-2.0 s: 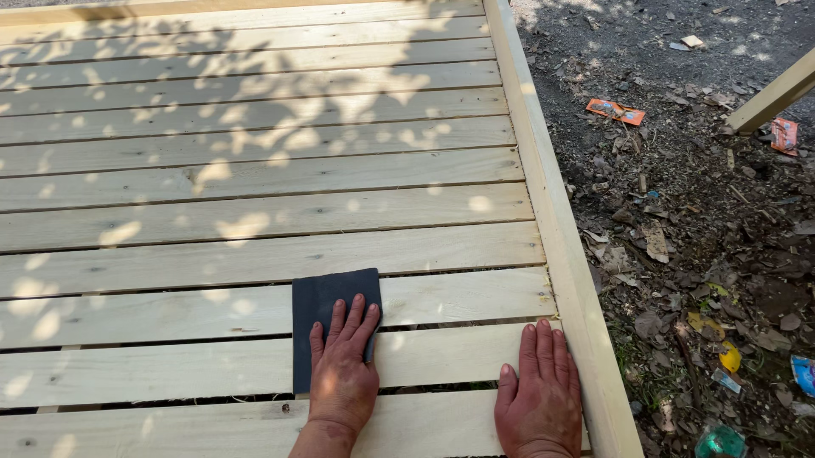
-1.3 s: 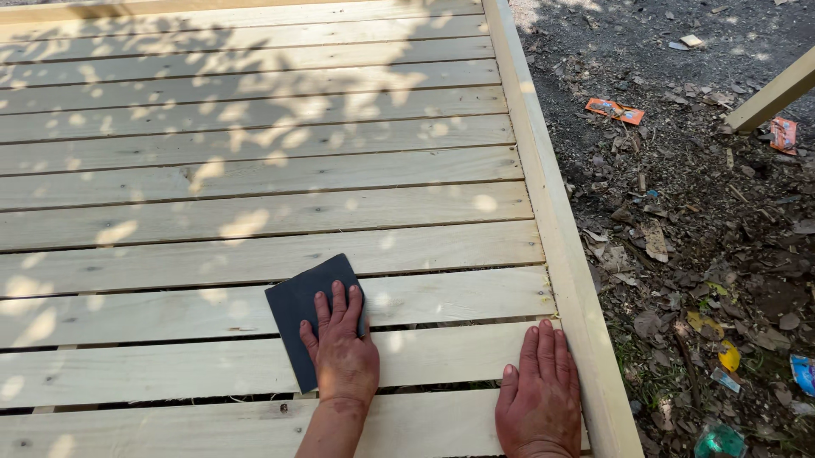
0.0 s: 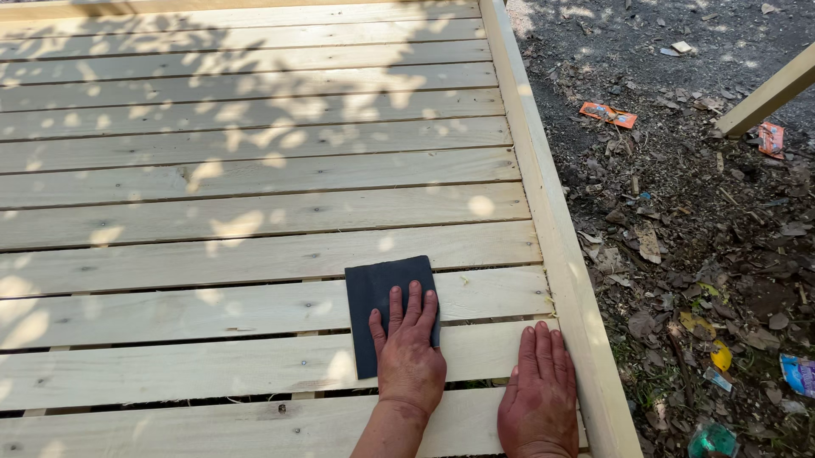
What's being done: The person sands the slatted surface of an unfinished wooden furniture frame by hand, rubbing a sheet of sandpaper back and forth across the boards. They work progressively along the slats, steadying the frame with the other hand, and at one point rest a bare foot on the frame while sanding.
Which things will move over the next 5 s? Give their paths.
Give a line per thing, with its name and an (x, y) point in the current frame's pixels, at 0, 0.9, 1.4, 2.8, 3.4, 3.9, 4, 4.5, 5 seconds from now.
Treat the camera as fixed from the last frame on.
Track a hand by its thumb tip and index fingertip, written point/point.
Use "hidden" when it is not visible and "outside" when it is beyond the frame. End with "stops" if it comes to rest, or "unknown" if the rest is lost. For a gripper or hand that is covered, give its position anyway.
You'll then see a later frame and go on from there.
folded dark gray sandpaper sheet: (393, 316) (466, 317) (400, 334) (480, 352) (509, 346) (430, 338) (500, 327) (385, 342) (250, 365)
left hand: (425, 347)/(434, 292) (492, 356)/(506, 310) (431, 365)/(435, 313) (499, 398)/(516, 345) (535, 393)/(545, 347) (464, 367)/(463, 312) (542, 365)/(538, 314) (418, 368)/(420, 314) (295, 358)/(287, 321)
right hand: (518, 366)/(533, 328) (525, 359)/(536, 322) (526, 354)/(537, 316) (561, 426)/(565, 375) (539, 425)/(568, 378) (548, 427)/(558, 374) (551, 427)/(561, 376) (547, 427)/(559, 375) (554, 422)/(558, 372)

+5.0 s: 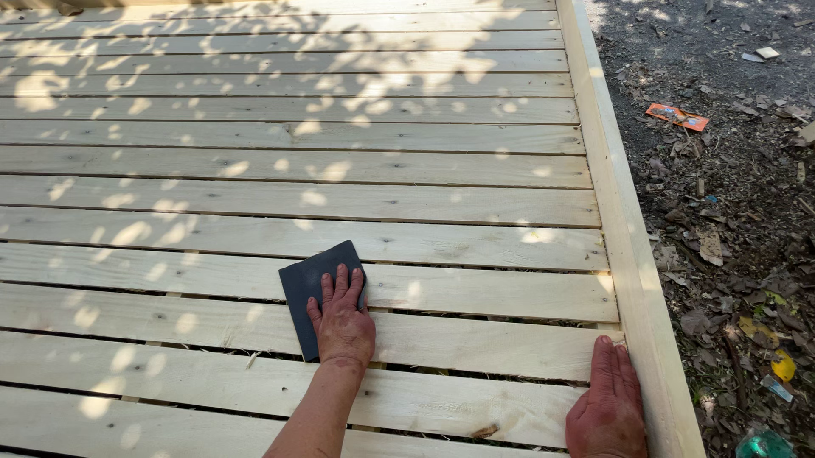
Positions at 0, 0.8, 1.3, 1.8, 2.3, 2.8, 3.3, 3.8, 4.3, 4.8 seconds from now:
folded dark gray sandpaper sheet: (326, 298) (374, 306) (216, 316) (223, 315) (300, 325) (355, 295) (350, 299) (346, 310) (351, 311) (377, 342)
left hand: (363, 297)/(359, 267) (398, 329)/(407, 285) (254, 314)/(254, 282) (249, 326)/(263, 287) (325, 356)/(342, 301) (369, 337)/(395, 292) (367, 339)/(393, 293) (362, 357)/(386, 300) (367, 359)/(389, 301) (362, 386)/(411, 362)
right hand: (596, 385)/(604, 339) (578, 374)/(594, 337) (451, 351)/(489, 326) (454, 354)/(496, 327) (464, 352)/(496, 325) (459, 341)/(488, 311) (465, 373)/(473, 332) (467, 423)/(484, 383) outside/(489, 444) outside

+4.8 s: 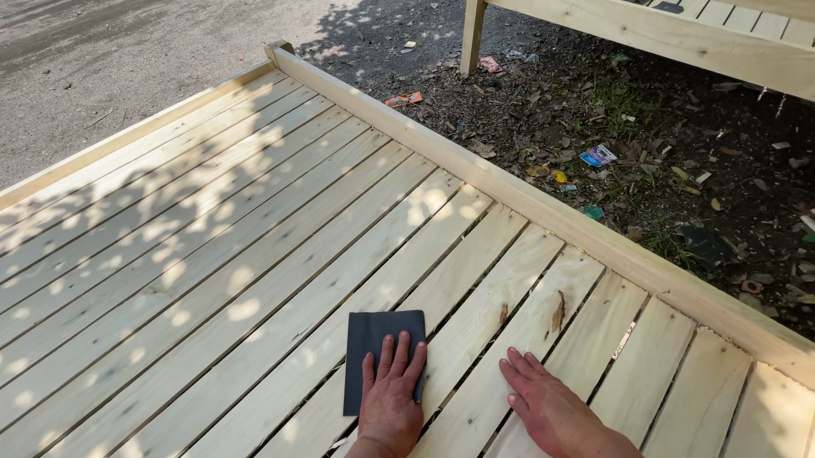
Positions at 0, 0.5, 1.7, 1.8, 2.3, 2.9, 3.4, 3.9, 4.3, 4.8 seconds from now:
folded dark gray sandpaper sheet: (385, 361) (425, 315) (445, 271) (437, 300) (462, 247) (478, 243) (463, 286) (458, 289) (463, 251) (472, 260)
left hand: (406, 399)/(418, 346) (445, 344)/(455, 302) (479, 284)/(476, 253) (472, 318)/(472, 284) (489, 262)/(489, 227) (511, 255)/(510, 228) (498, 299)/(494, 268) (496, 301)/(490, 269) (499, 254)/(492, 226) (510, 273)/(500, 236)
right hand: (513, 399)/(504, 364) (505, 403)/(498, 373) (490, 398)/(486, 369) (493, 396)/(490, 366) (528, 358)/(536, 319) (529, 367)/(530, 324) (529, 370)/(529, 326) (531, 367)/(527, 324) (538, 362)/(530, 319) (540, 370)/(528, 323)

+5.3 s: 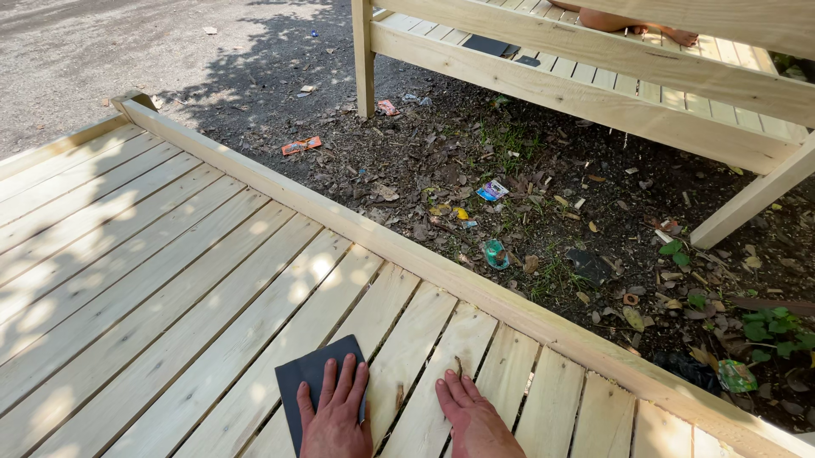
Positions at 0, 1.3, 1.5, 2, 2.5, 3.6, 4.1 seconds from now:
folded dark gray sandpaper sheet: (325, 394) (388, 371) (397, 340) (399, 402) (415, 359) (441, 341) (447, 344)
left hand: (366, 402)/(361, 362) (421, 395)/(420, 346) (431, 365)/(431, 319) (430, 437)/(435, 380) (451, 378)/(447, 339) (475, 366)/(475, 320) (481, 365)/(482, 321)
right hand: (455, 433)/(442, 383) (443, 428)/(439, 381) (446, 431)/(442, 386) (484, 443)/(472, 395) (467, 438)/(467, 399) (475, 452)/(474, 397) outside/(475, 395)

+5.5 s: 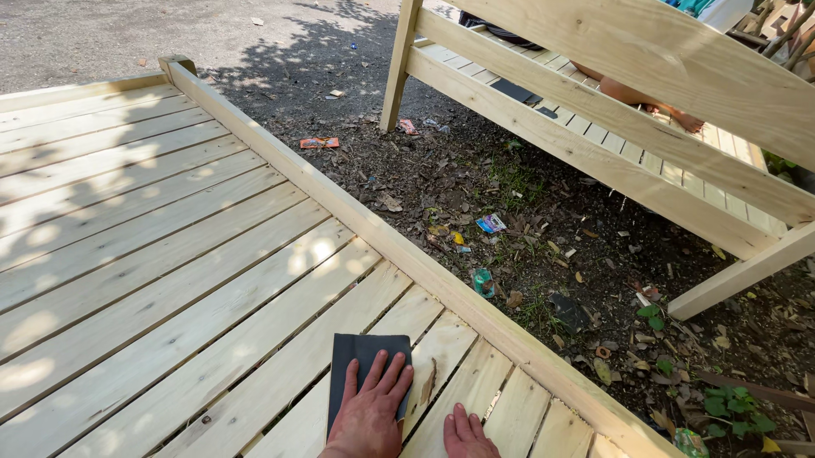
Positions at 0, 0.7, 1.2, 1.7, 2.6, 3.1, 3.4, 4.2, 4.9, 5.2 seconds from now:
folded dark gray sandpaper sheet: (369, 385) (337, 426) (390, 332) (423, 348) (369, 425) (460, 413) (480, 410) (367, 348) (336, 367) (273, 453)
left hand: (395, 419)/(406, 366) (374, 433)/(382, 386) (419, 357)/(425, 318) (452, 368)/(459, 331) outside/(408, 408) outside/(462, 405) (467, 433)/(484, 395) (382, 381)/(398, 335) (357, 395)/(370, 347) (318, 455)/(325, 409)
right hand: (446, 448)/(446, 417) outside/(441, 417) outside/(435, 421) outside/(436, 425) outside/(458, 435) (477, 418)/(471, 412) (484, 422)/(471, 415) outside/(474, 442) outside/(476, 441) outside/(477, 443)

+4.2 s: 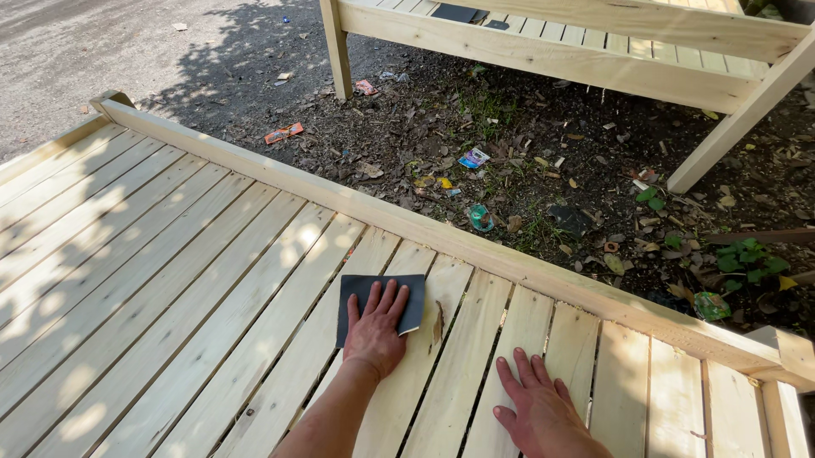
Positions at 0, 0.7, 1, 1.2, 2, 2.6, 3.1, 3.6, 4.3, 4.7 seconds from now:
folded dark gray sandpaper sheet: (379, 309) (357, 335) (326, 421) (341, 371) (351, 342) (364, 317) (374, 371) (396, 409) (441, 408) (456, 341)
left hand: (402, 333)/(404, 289) (384, 352)/(383, 308) (367, 411)/(359, 372) (362, 390)/(362, 343) (371, 362)/(373, 318) (389, 328)/(386, 285) (396, 392)/(399, 341) (428, 435)/(433, 378) (471, 429)/(480, 380) (482, 361)/(489, 317)
right hand: (497, 411)/(501, 360) (501, 419)/(501, 358) (502, 420)/(503, 360) (497, 422)/(505, 361) (502, 424)/(504, 360) (507, 427)/(504, 361) (499, 436)/(490, 360) (498, 433)/(490, 363) (507, 424)/(512, 363) (527, 434)/(519, 382)

